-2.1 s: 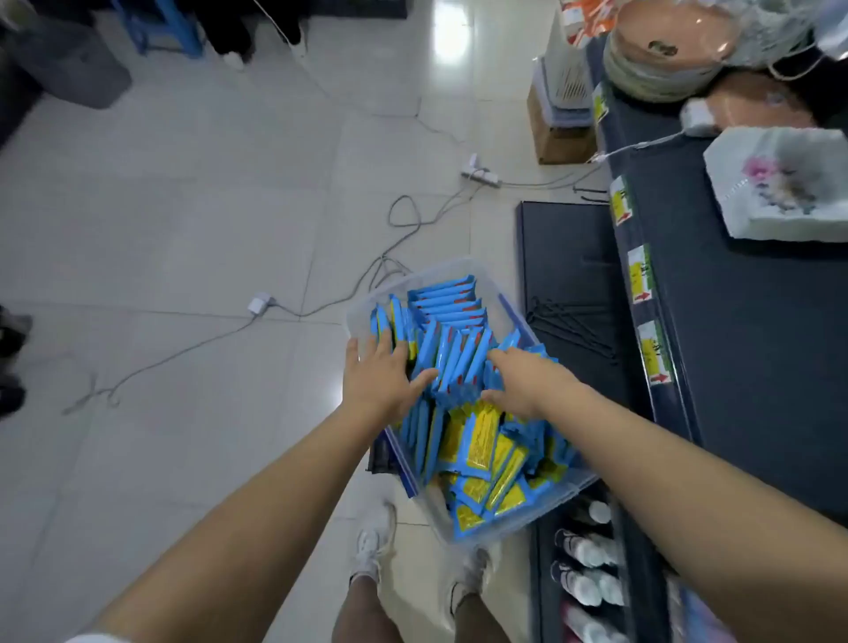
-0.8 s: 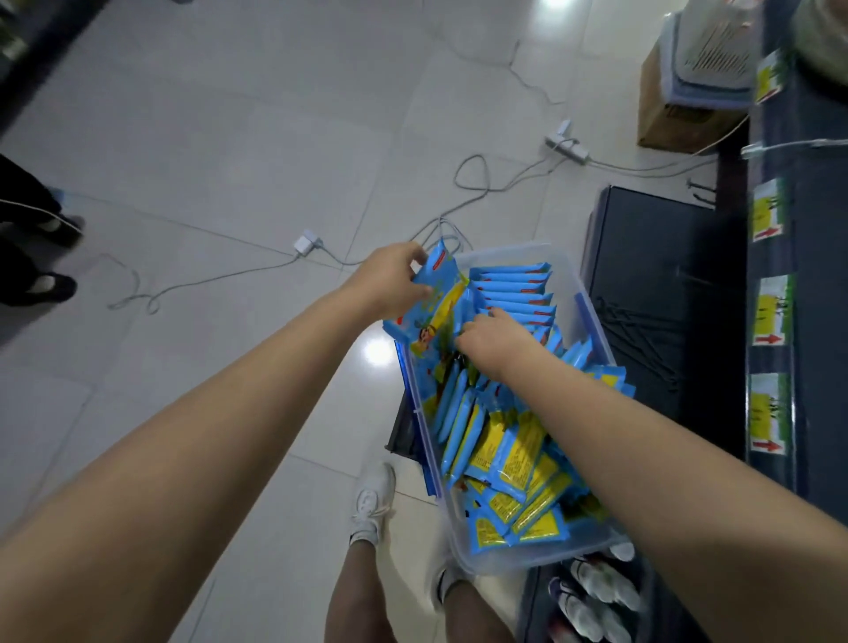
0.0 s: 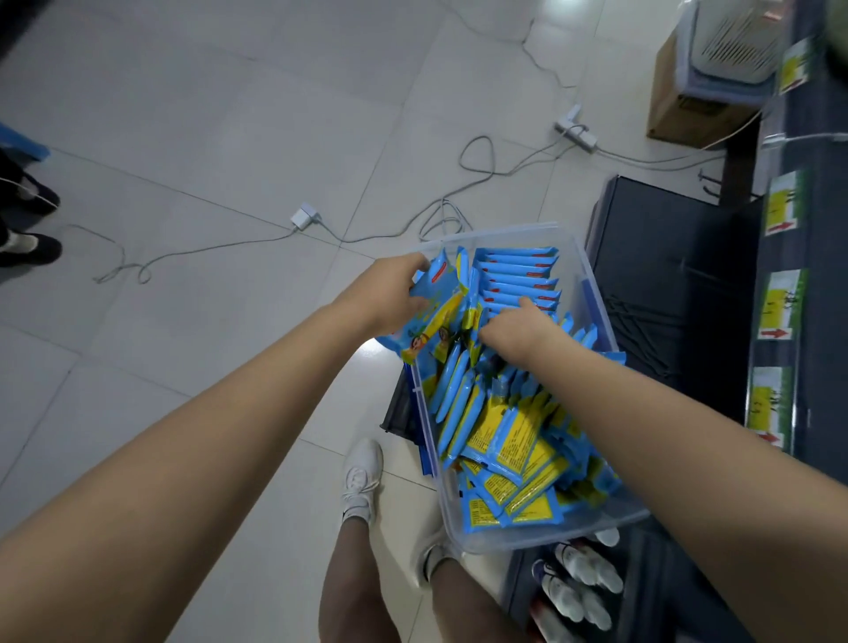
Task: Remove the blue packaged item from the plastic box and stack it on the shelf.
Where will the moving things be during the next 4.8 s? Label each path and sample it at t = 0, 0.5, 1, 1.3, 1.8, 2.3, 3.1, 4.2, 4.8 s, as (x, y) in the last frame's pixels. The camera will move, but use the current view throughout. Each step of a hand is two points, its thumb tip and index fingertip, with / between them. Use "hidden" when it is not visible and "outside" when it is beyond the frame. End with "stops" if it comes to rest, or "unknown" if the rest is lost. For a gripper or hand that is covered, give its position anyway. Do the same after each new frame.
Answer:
blue and yellow wipes packet: (424, 308) (523, 101) hidden hidden hidden hidden hidden hidden hidden
blue and yellow wipes packet: (510, 367) (658, 188) hidden hidden hidden hidden hidden hidden hidden
left hand: (426, 296)/(432, 271) (496, 91)/(517, 74) unknown
right hand: (508, 330)/(497, 335) (667, 177)/(644, 140) unknown

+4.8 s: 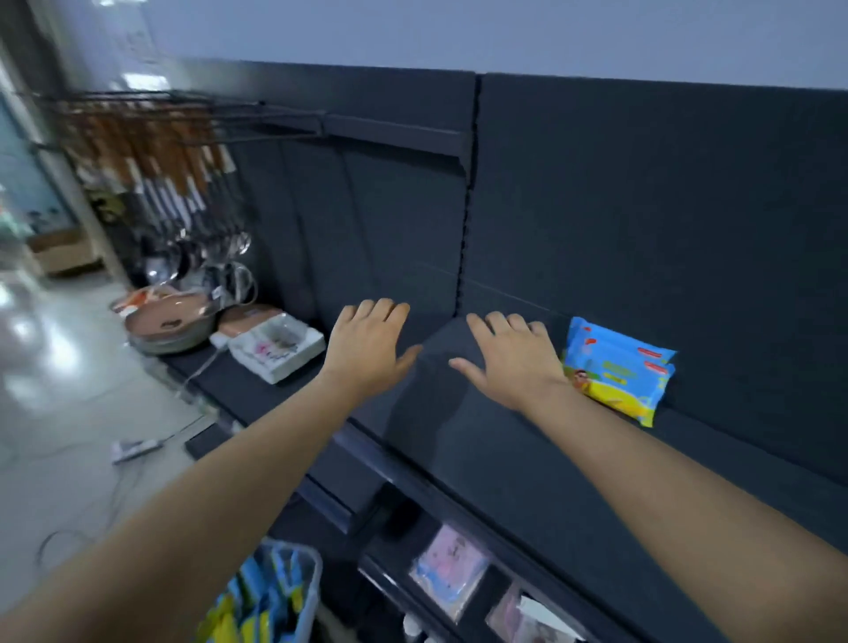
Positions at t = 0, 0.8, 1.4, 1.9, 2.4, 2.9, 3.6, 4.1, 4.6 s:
blue and yellow wipes packet: hidden hidden hidden hidden hidden (127, 634) outside outside outside
blue and yellow wipes packet: hidden hidden hidden hidden hidden (155, 604) (167, 634) (156, 629) (85, 489)
left hand: (418, 344)/(403, 305) outside outside outside (129, 617)/(122, 624) (143, 638)/(139, 633) outside outside outside
right hand: (451, 353)/(472, 308) outside/(9, 608) outside/(122, 626) (132, 634)/(134, 624) (141, 589)/(139, 583) (145, 588)/(143, 581) (131, 639)/(128, 641) (134, 616)/(130, 627) (99, 469)/(80, 471)

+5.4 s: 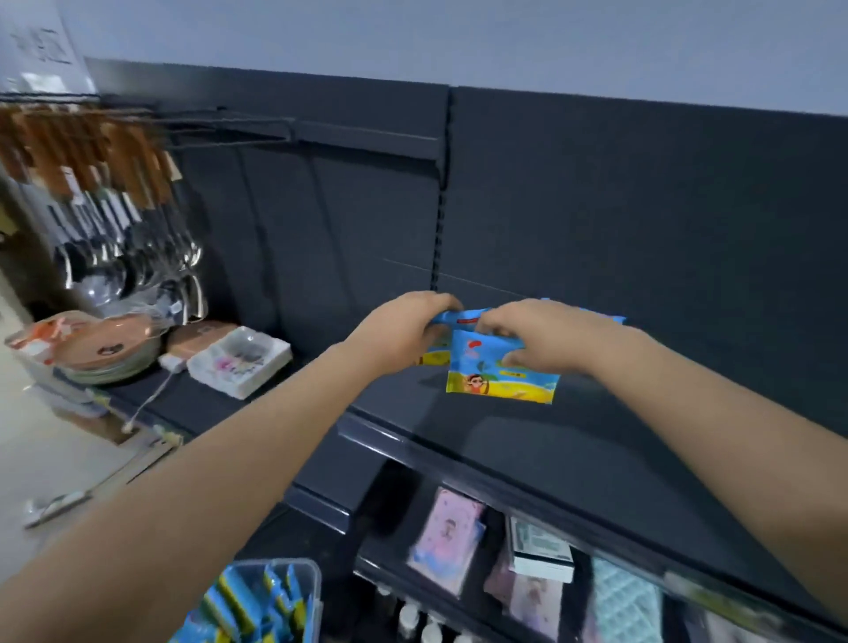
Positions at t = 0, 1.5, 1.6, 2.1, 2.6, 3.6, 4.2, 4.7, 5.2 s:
blue and yellow wipes packet: (444, 334) (587, 327) stops
blue and yellow wipes packet: (501, 369) (569, 357) (572, 352) (580, 344) stops
blue and yellow wipes packet: outside outside outside outside outside outside (162, 641) outside outside
left hand: (442, 325)/(456, 312) (559, 298)/(539, 291) (556, 305)/(535, 295) (531, 325)/(501, 280) (348, 347)/(299, 300) outside outside outside outside
right hand: (504, 356)/(475, 334) (599, 348)/(568, 322) (602, 346)/(573, 321) (563, 366)/(569, 305) (381, 365)/(386, 295) (136, 600)/(132, 595) (148, 608)/(134, 613) (182, 620)/(158, 637) (185, 616)/(178, 622)

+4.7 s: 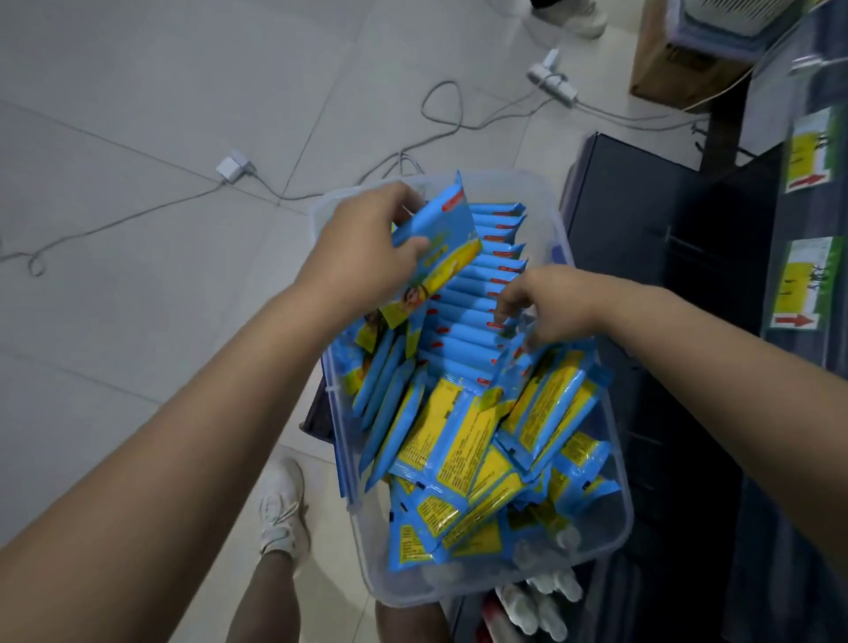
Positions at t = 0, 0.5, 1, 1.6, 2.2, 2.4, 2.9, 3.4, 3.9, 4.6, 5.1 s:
blue and yellow wipes packet: (427, 255) (417, 275) (403, 165) hidden hidden hidden hidden hidden hidden hidden hidden
blue and yellow wipes packet: (514, 367) (507, 361) (516, 271) hidden hidden hidden hidden hidden hidden hidden hidden
left hand: (426, 235)/(424, 209) (414, 253)/(415, 232) (381, 152)/(404, 113) unknown
right hand: (521, 347)/(495, 320) (520, 338)/(510, 326) (523, 244)/(506, 218) unknown

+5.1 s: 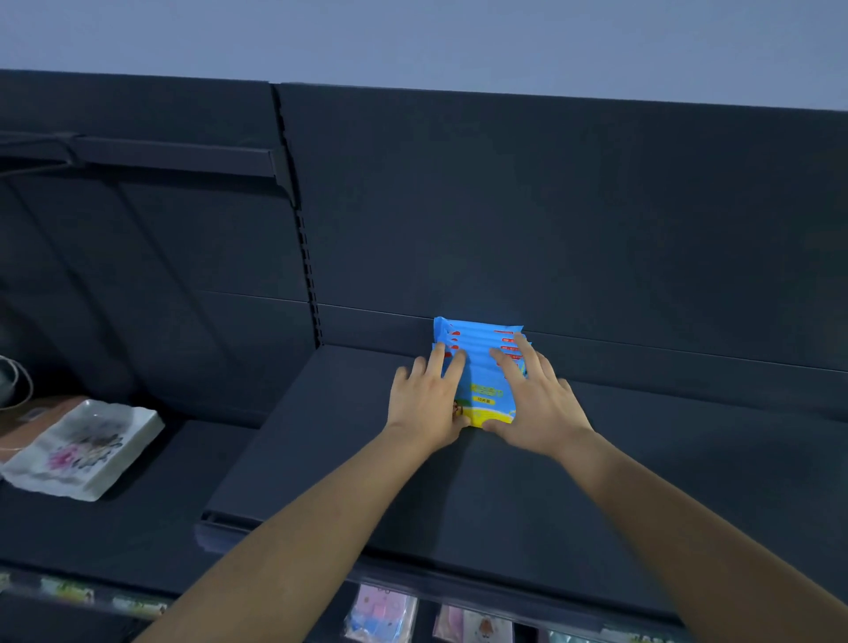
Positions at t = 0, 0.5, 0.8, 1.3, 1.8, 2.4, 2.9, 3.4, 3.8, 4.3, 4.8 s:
blue and yellow wipes packet: (482, 392) (487, 382) (463, 446) (463, 446) (463, 446) hidden hidden hidden hidden hidden hidden
left hand: (472, 408)/(458, 342) (468, 398)/(445, 330) (468, 403)/(443, 330) (415, 393)/(391, 320) (114, 565)/outside outside outside outside outside outside outside
right hand: (482, 421)/(496, 346) (489, 414)/(498, 333) (484, 413)/(500, 331) (399, 396)/(410, 309) (109, 582)/(87, 465) outside outside outside outside outside outside

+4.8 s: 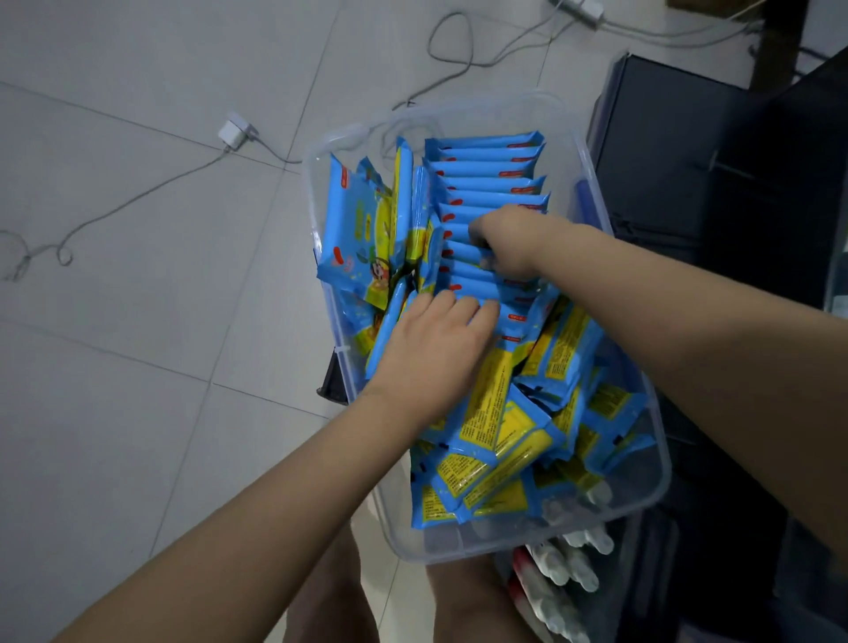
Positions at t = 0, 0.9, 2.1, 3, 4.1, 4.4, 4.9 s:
blue and yellow wipes packet: (477, 236) (518, 204) hidden hidden hidden hidden hidden
left hand: (471, 342)/(474, 313) (494, 259)/(498, 238) unknown
right hand: (484, 253)/(481, 244) (536, 181)/(530, 156) unknown

